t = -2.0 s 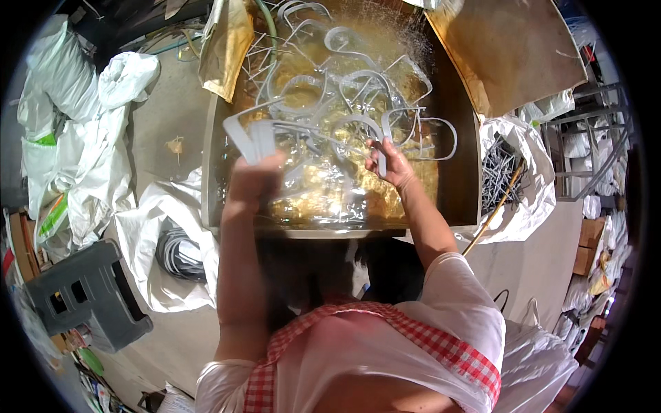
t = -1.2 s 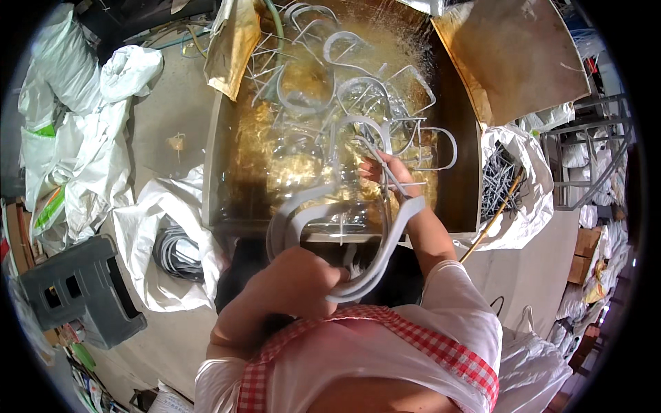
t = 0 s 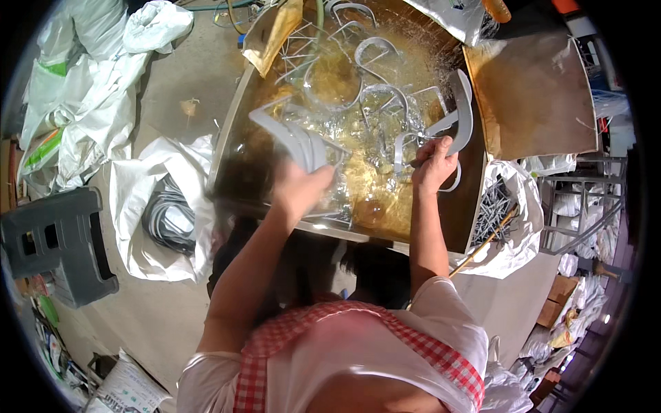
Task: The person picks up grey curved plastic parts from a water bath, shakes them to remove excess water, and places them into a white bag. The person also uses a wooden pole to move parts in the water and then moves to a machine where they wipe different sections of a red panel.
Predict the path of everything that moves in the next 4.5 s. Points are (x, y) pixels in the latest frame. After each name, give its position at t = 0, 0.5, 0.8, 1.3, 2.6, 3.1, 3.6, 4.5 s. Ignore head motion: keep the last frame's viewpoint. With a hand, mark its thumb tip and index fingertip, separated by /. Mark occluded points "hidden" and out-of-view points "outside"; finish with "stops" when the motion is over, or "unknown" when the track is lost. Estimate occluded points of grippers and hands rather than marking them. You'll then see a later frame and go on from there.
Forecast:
bunch of grey curved plastic parts: (297, 142) (358, 176) (367, 204) (354, 229) (335, 163) (372, 168) (373, 149) (319, 90)
grey curved plastic part: (454, 114) (387, 167) hidden hidden hidden hidden hidden hidden
left hand: (328, 171)/(326, 165) (376, 201)/(381, 179) (369, 255)/(383, 230) (333, 290)/(351, 272) (351, 163)/(362, 142) (377, 227)/(391, 200) (351, 151)/(332, 110) (299, 135)/(286, 110)
right hand: (443, 136)/(436, 142) (391, 170)/(398, 163) (406, 123)/(391, 128) (326, 146)/(319, 163) (380, 203)/(375, 196) (381, 134)/(374, 104) (388, 138)/(387, 128) (389, 158)/(396, 153)

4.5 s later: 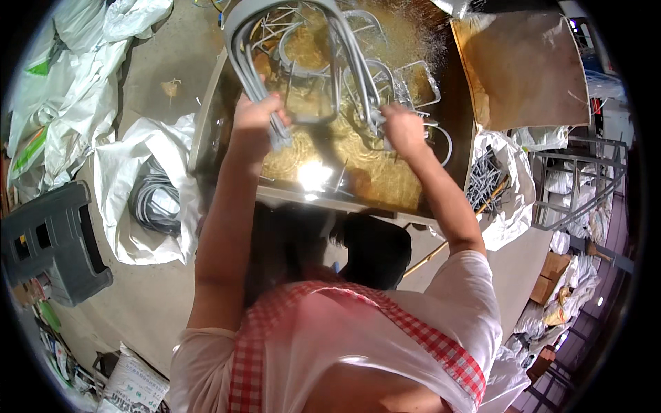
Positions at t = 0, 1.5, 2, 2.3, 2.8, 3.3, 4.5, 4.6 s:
bunch of grey curved plastic parts: (299, 57) (314, 145) (288, 126) (307, 101) stops
bunch of grey curved plastic parts: hidden hidden hidden hidden hidden (375, 137) (344, 127) (346, 134)
left hand: (279, 101)/(266, 78) (269, 133)/(285, 118) (256, 177)/(258, 152) (323, 170)/(322, 141) (355, 170)/(351, 150) (361, 143)/(359, 148) (355, 136)/(356, 124) (357, 142)/(360, 131)
right hand: (375, 123)/(382, 119) (490, 191)/(495, 184) (405, 152)/(409, 140) (365, 126)/(382, 121) (404, 133)/(405, 131) (404, 141)/(392, 144) (393, 143)/(399, 149) (394, 142)/(399, 146)

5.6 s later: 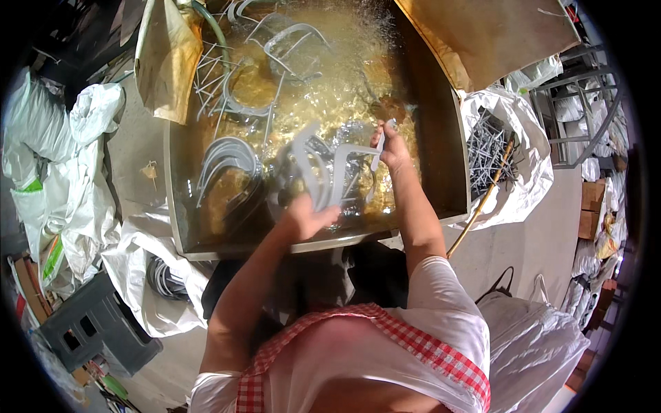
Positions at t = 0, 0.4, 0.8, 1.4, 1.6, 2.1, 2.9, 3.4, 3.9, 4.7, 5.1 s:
bunch of grey curved plastic parts: (315, 170) (290, 167) (301, 178) (269, 184) (282, 181) (285, 182) (286, 176) (281, 186) (305, 208) (308, 119) (293, 122)
grey curved plastic part: hidden hidden hidden (327, 161) (334, 128) (351, 155) (359, 128) (297, 183) hidden hidden hidden
left hand: (327, 208)/(327, 205) (315, 192)/(318, 191) (303, 171)/(312, 157) (283, 183)/(291, 175) (301, 181)/(304, 170) (299, 203)/(306, 178) (310, 185)/(312, 168) (291, 197)/(309, 173) (302, 263)/(335, 221) (294, 179)/(233, 131) (278, 172)/(266, 148)
right hand: (387, 120)/(378, 122) (373, 135)/(377, 132) (348, 206)/(348, 205) (337, 157)/(344, 147) (359, 149)/(366, 135) (383, 152)/(374, 160) (358, 184)/(353, 176) (341, 201)/(333, 183) (288, 163)/(269, 154) (332, 117)/(330, 115) (344, 135)/(333, 117)

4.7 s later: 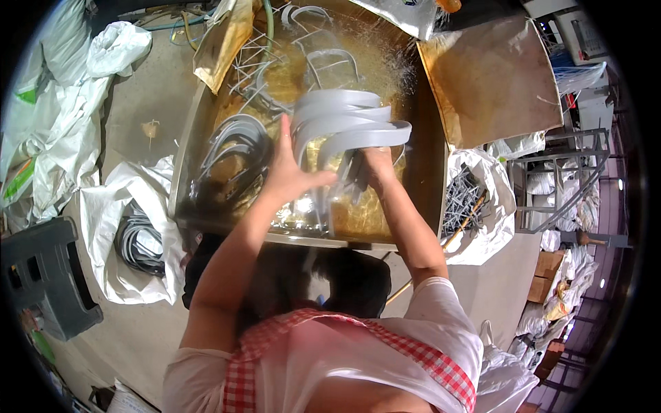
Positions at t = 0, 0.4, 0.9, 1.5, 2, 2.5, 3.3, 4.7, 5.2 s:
bunch of grey curved plastic parts: (346, 129) (338, 126) (316, 111) (314, 109) (114, 190) (131, 239) hidden hidden hidden
grey curved plastic part: (393, 122) (393, 122) (393, 122) (393, 122) (393, 122) (393, 122) (393, 122) (341, 149) hidden
left hand: (329, 171)/(285, 115) (313, 162)/(301, 141) (297, 154)/(287, 135) (287, 151)/(256, 119) (125, 237)/(95, 225) (153, 209)/(149, 205) (139, 219)/(143, 217) (306, 176)/(300, 164) (284, 170)/(282, 161)
right hand: (360, 134)/(356, 133) (383, 148)/(365, 134) (361, 184)/(334, 158) (452, 195)/(479, 178) (169, 187)/(171, 136) (137, 202)/(133, 195) (286, 185)/(284, 166) (335, 192)/(334, 186) (285, 136)/(283, 134)

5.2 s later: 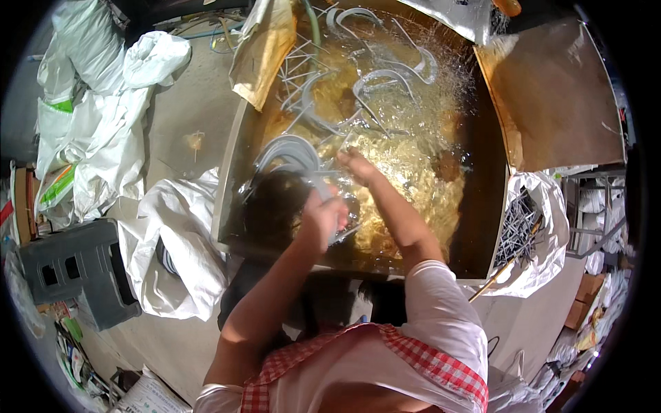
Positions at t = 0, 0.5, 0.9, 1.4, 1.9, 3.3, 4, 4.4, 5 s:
bunch of grey curved plastic parts: (325, 196) (340, 191) (366, 192) (358, 203) (356, 200) (355, 217) (353, 219) (352, 200) (351, 209)
left hand: (339, 201)/(337, 189) (365, 212)/(364, 207) (394, 238)/(388, 208) (387, 252)/(379, 226) (387, 231)/(385, 223) (375, 246)/(373, 236) (344, 261)/(353, 242) (360, 244)/(366, 224) (364, 226)/(372, 191)
right hand: (342, 153)/(340, 150) (351, 166)/(356, 154) (385, 172)/(382, 173) (385, 170)/(381, 172) (343, 127)/(357, 111) (457, 206)/(454, 199) (403, 194)/(398, 189) (420, 223)/(427, 207) (395, 244)/(397, 224)

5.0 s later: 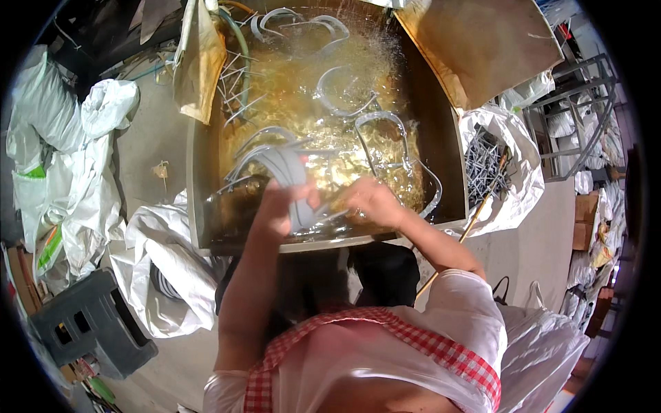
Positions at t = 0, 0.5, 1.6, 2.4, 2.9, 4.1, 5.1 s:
bunch of grey curved plastic parts: (253, 155) (253, 155) (253, 155) (253, 155) (253, 155) (276, 197) (289, 163)
bunch of grey curved plastic parts: (291, 181) (290, 171) (344, 154) (128, 294) (185, 238) hidden hidden
left hand: (305, 190)/(306, 160) (270, 194)/(291, 162) (318, 183)/(275, 137) (146, 311)/(141, 309) (180, 238)/(176, 240) (283, 204)/(273, 198) (297, 173)/(314, 162)
right hand: (350, 204)/(345, 185) (345, 182)/(335, 172) (353, 140)/(349, 126) (143, 240)/(125, 208) (155, 241)/(154, 225) (296, 203)/(294, 205) (343, 164)/(344, 132)

